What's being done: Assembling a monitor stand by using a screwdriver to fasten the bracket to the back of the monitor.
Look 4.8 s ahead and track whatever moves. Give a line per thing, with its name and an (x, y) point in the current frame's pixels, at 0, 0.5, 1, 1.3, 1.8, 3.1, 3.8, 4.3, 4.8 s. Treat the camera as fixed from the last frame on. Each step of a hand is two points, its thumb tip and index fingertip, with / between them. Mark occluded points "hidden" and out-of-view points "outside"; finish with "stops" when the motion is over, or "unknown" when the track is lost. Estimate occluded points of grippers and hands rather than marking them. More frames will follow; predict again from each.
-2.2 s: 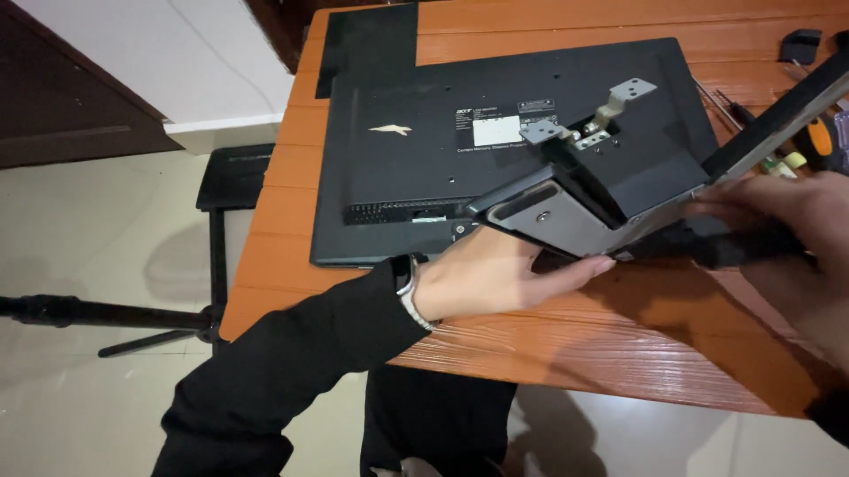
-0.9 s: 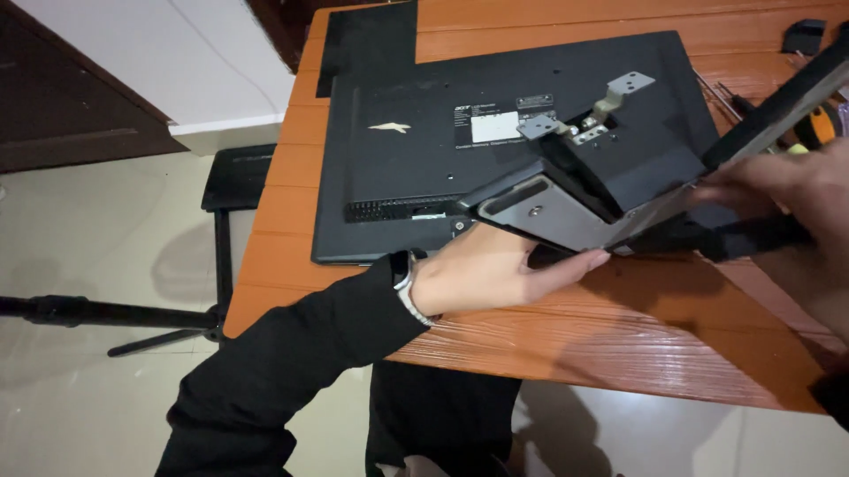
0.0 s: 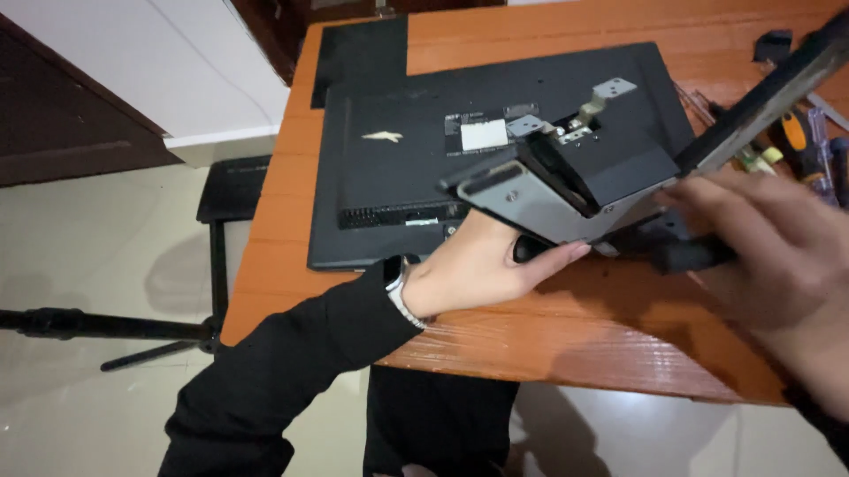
V-shaped monitor stand: (631, 196) (618, 186) (618, 185) (618, 186) (613, 181) (628, 193) (623, 181) (633, 181) (653, 182)
black-handled screwdriver: (692, 254) (679, 252) (681, 249) (687, 246) (663, 248) (673, 256) (675, 243) stops
left hand: (581, 247)/(583, 225) (564, 229)/(547, 223) (565, 227)/(538, 238) (563, 230)/(545, 223) (507, 426)/(477, 434) (588, 458)/(605, 452) outside (762, 475)/(783, 434) (642, 225)/(656, 207)
right hand: (666, 237)/(678, 187) (674, 211)/(669, 184) (680, 199)/(678, 185) (670, 201)/(676, 186) (654, 188)/(666, 167) (671, 186)/(681, 185) (667, 181)/(677, 169) (679, 178)/(681, 169) (691, 178)/(684, 171)

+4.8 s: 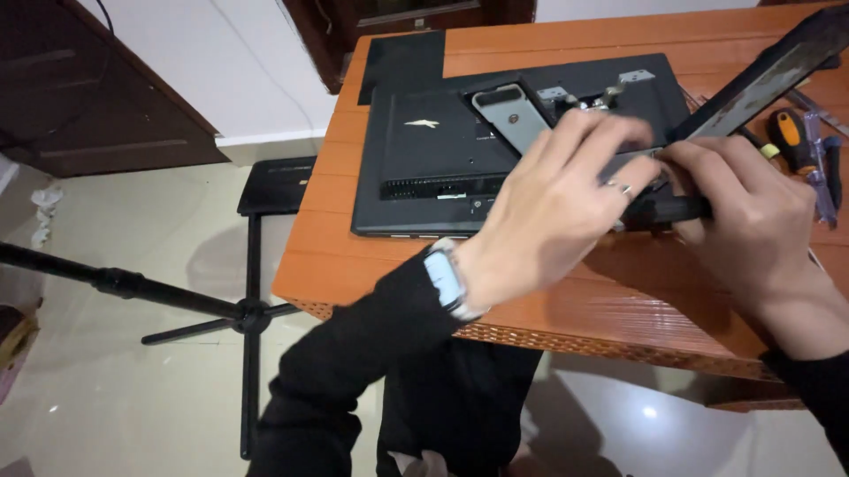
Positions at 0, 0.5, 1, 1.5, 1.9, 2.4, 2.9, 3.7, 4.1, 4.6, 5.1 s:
V-shaped monitor stand: (643, 155) (671, 142) (672, 146) (669, 150) (667, 149) (668, 148) (656, 161) (658, 162) (652, 162) (646, 173) (646, 173)
black-handled screwdriver: (670, 211) (690, 198) (704, 181) (705, 174) (708, 172) (707, 175) (800, 215) (752, 239) (748, 236) (741, 237) (757, 223)
left hand: (632, 186)/(642, 168) (647, 148)/(653, 142) (652, 144)/(643, 155) (633, 152)/(637, 154) (649, 152)/(632, 157) (666, 151)/(652, 147) (654, 151)/(637, 162) (654, 156)/(637, 160) (646, 151)/(635, 151) (633, 145)/(652, 143) (620, 136)/(645, 148)
right hand: (677, 155)/(672, 150) (699, 148)/(684, 149) (718, 148)/(691, 149) (715, 139)/(703, 148) (725, 145)/(706, 148) (714, 135)/(707, 150) (833, 243)/(796, 173) (707, 243)/(725, 207) (719, 243)/(715, 202) (708, 246)/(711, 204) (698, 240)/(719, 192)

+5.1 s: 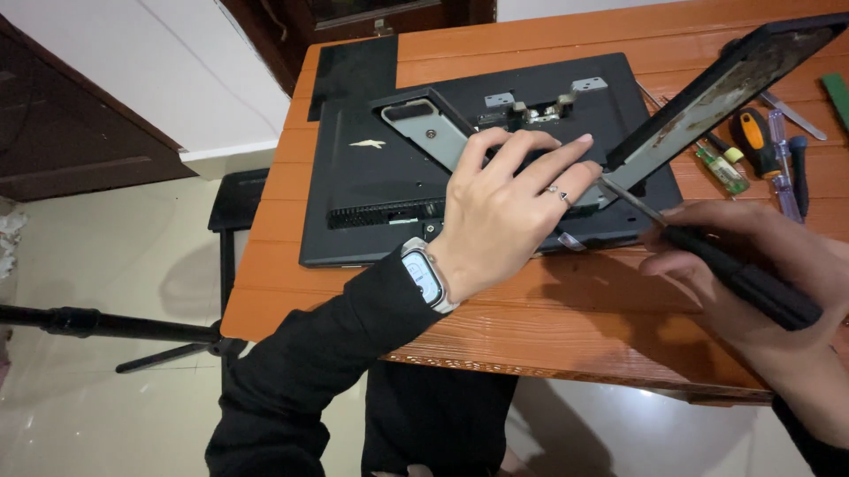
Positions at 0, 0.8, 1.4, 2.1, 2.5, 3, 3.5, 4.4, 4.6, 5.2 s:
V-shaped monitor stand: (597, 189) (594, 193) (611, 179) (576, 174) (561, 178) (561, 178) (601, 180) (600, 175) (600, 174) (561, 177)
black-handled screwdriver: (707, 252) (703, 250) (668, 271) (726, 234) (767, 237) (789, 240) (757, 255) (691, 264) (677, 279) (679, 271)
left hand: (559, 158)/(588, 169) (559, 158)/(590, 166) (600, 178)/(596, 161) (592, 229)/(578, 210) (495, 285)/(528, 288) (552, 267)/(565, 262) (580, 174)/(563, 185) (582, 172)/(569, 176) (580, 172)/(571, 173) (615, 251)/(617, 243)
right hand: (646, 271)/(667, 217) (640, 265)/(657, 218) (638, 291)/(650, 225) (689, 244)/(716, 205) (751, 242)/(747, 226) (800, 246)/(776, 250) (719, 246)/(726, 242) (653, 282)/(656, 227) (637, 291)/(644, 243) (652, 286)/(659, 235)

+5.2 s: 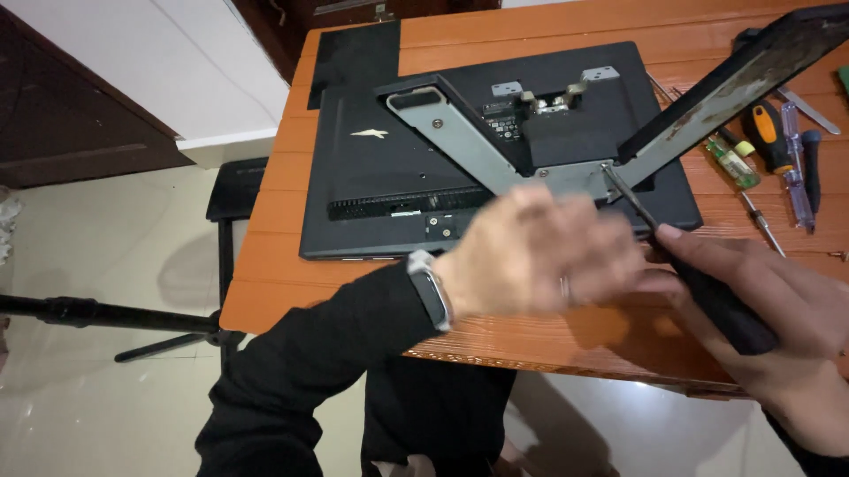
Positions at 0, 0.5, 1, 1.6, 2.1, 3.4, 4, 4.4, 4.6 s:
black-handled screwdriver: (690, 272) (676, 278) (680, 272) (679, 275) (667, 287) (635, 263) (625, 235) (630, 262) (633, 265)
left hand: (627, 251)/(628, 242) (634, 290)/(627, 279) (611, 281)/(626, 273) (632, 280)/(628, 263) (649, 296)/(649, 285) (628, 308)/(664, 292) (630, 306)/(669, 285) (635, 307)/(678, 287) (634, 320)/(668, 298)
right hand: (661, 286)/(670, 234) (655, 281)/(657, 242) (654, 292)/(666, 239) (652, 285)/(669, 234) (643, 293)/(651, 257) (634, 354)/(675, 311) (638, 342)/(654, 327) (656, 356)/(663, 328) (639, 358)/(667, 324)

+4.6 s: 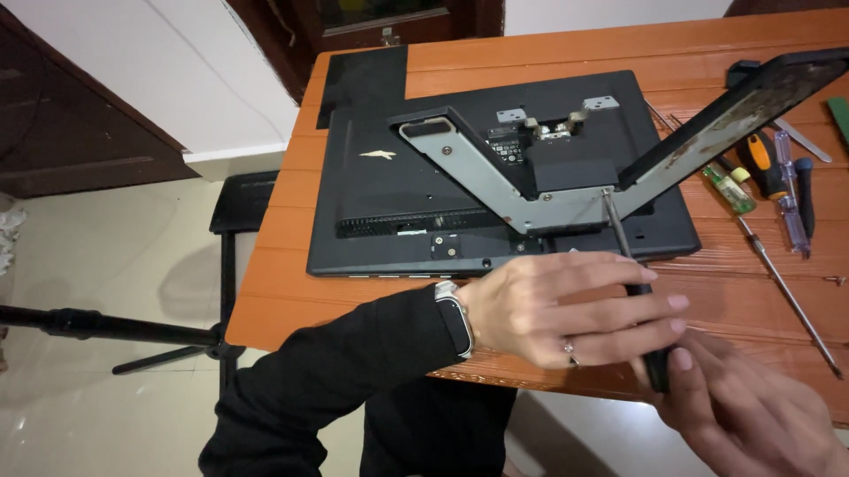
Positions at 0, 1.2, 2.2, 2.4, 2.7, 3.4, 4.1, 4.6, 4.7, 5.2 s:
left hand: (641, 344)/(674, 323) (642, 346)/(662, 330) (638, 318)/(671, 304) (636, 322)/(670, 308) (640, 338)/(658, 314) (631, 314)/(676, 301) (638, 347)/(651, 339) (604, 333)/(618, 322) (610, 334)/(607, 311) (633, 302)/(659, 301)
right hand: (645, 380)/(672, 347) (638, 377)/(669, 342) (646, 394)/(662, 357) (643, 392)/(669, 353) (624, 395)/(669, 353) (658, 392)/(650, 354) (646, 393)/(670, 341) (640, 395)/(681, 361) (643, 402)/(680, 359) (624, 352)/(689, 371)

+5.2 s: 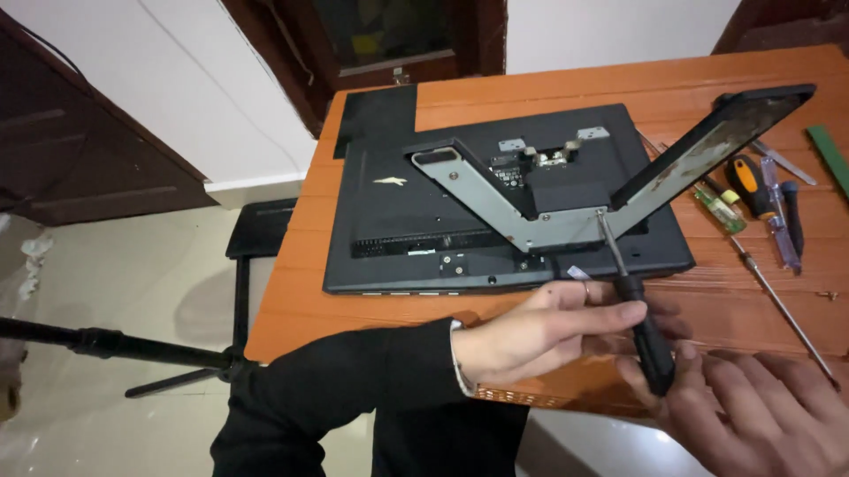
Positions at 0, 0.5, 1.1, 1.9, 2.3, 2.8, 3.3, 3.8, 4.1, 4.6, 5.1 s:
left hand: (631, 314)/(655, 313) (620, 311)/(646, 300) (624, 305)/(666, 294) (627, 317)/(652, 305) (627, 314)/(637, 299) (624, 312)/(660, 301) (627, 309)/(649, 305) (626, 312)/(645, 307) (623, 308)/(660, 298) (627, 305)/(655, 300) (629, 347)/(656, 337)
right hand: (625, 364)/(688, 380) (606, 393)/(679, 372) (659, 419)/(656, 365) (633, 395)/(684, 367) (628, 392)/(693, 379) (616, 376)/(705, 407) (632, 394)/(655, 362) (631, 398)/(685, 363) (620, 366)/(694, 383) (662, 431)/(660, 359) (672, 416)/(661, 354)

